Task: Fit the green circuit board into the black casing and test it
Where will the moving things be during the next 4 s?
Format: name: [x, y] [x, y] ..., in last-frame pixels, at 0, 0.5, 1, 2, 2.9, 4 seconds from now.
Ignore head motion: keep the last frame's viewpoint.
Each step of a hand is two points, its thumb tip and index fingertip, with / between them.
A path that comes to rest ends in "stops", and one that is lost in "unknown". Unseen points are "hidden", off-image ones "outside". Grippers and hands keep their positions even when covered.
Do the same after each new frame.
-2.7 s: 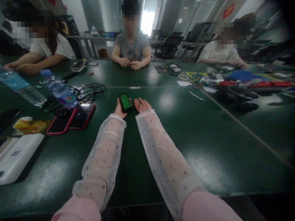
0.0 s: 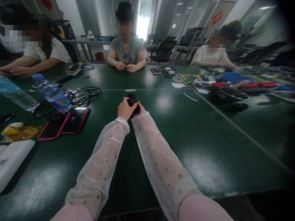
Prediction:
black plastic casing: [132, 101] [124, 97] [123, 106] stops
green circuit board: hidden [135, 103] [135, 103] [135, 101] [125, 101] [122, 105]
left hand: [138, 104]/[131, 100] [123, 96]/[123, 95] [116, 101]/[128, 101] [116, 102]/[127, 102] stops
right hand: [138, 102]/[132, 101] [139, 103]/[134, 101] [139, 103]/[132, 101] [140, 97]/[140, 94] [122, 102]/[123, 95] [138, 103]/[135, 102]

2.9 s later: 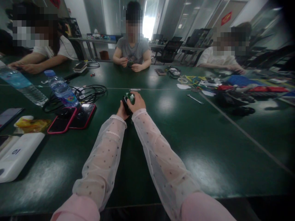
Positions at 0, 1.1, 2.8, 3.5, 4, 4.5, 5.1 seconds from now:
black plastic casing: [126, 106] [127, 105] [131, 106] [134, 104] [136, 100] [139, 99] [128, 99]
green circuit board: [131, 99] [127, 103] [133, 104] [137, 106] [140, 107] [140, 105] [140, 104]
left hand: [122, 100]/[132, 100] [123, 100]/[132, 100] [126, 99]/[134, 100] [135, 103]/[134, 103] [139, 102]/[136, 100] [142, 100]/[136, 96] [124, 91]/[130, 95]
right hand: [129, 100]/[129, 93] [143, 102]/[141, 100] [141, 101]/[139, 99] stops

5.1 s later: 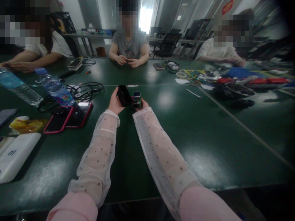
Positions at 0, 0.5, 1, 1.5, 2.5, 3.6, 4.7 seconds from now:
black plastic casing: [124, 96] [121, 101] [121, 101] [121, 101] [122, 101] stops
green circuit board: [137, 100] [137, 100] [137, 100] [138, 100] [137, 100] [126, 96] [124, 101]
left hand: [119, 88]/[127, 92] [114, 97]/[125, 95] stops
right hand: [140, 97]/[135, 95] [141, 98]/[135, 95] [141, 97]/[135, 95] [141, 97]/[135, 95] [141, 97]/[135, 95] [129, 88]/[127, 84] [134, 93]/[132, 93]

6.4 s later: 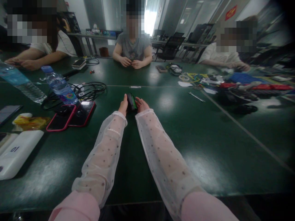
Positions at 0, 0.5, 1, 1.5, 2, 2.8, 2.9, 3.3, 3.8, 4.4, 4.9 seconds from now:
black plastic casing: [131, 103] [137, 99] [132, 94] [125, 101] stops
green circuit board: [134, 102] [137, 102] [140, 101] [140, 101] [140, 101] [130, 96] [129, 96] [128, 95] [127, 100] stops
right hand: [141, 99]/[137, 98] [141, 99]/[136, 98] [143, 100]/[138, 97] [144, 99]/[137, 96] [143, 99]/[137, 97] [131, 89]/[133, 85] [130, 91]/[132, 86] [127, 96]/[130, 88] [136, 91]/[135, 90] [146, 99]/[142, 98] [145, 99]/[142, 98]

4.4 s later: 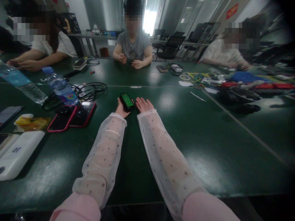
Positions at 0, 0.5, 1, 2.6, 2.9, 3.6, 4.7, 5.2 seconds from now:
black plastic casing: [126, 103] [127, 103] [130, 103] [136, 96] [132, 94] [127, 98] [123, 102] [123, 102]
green circuit board: [127, 100] [128, 100] [132, 100] [140, 103] [139, 102] [140, 101] stops
left hand: [118, 98]/[129, 97] [119, 97]/[130, 98] [128, 97]/[133, 98] [136, 95]/[134, 96] [130, 92]/[129, 93] [123, 95]/[131, 97] [117, 96]/[127, 99] [118, 95]/[129, 98]

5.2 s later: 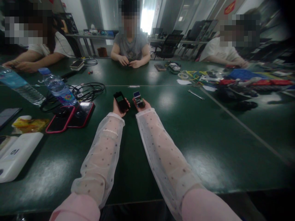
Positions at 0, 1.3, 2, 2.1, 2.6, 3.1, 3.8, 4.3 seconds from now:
green circuit board: [139, 100] [139, 100] [139, 100] [138, 100] [124, 94] [122, 96] [121, 100] [122, 100]
right hand: [142, 98]/[139, 95] [142, 98]/[138, 96] [142, 98]/[139, 96] [142, 97]/[140, 94] [127, 90]/[127, 84] [121, 99]/[119, 90] [144, 99]/[141, 97] [144, 98]/[141, 97]

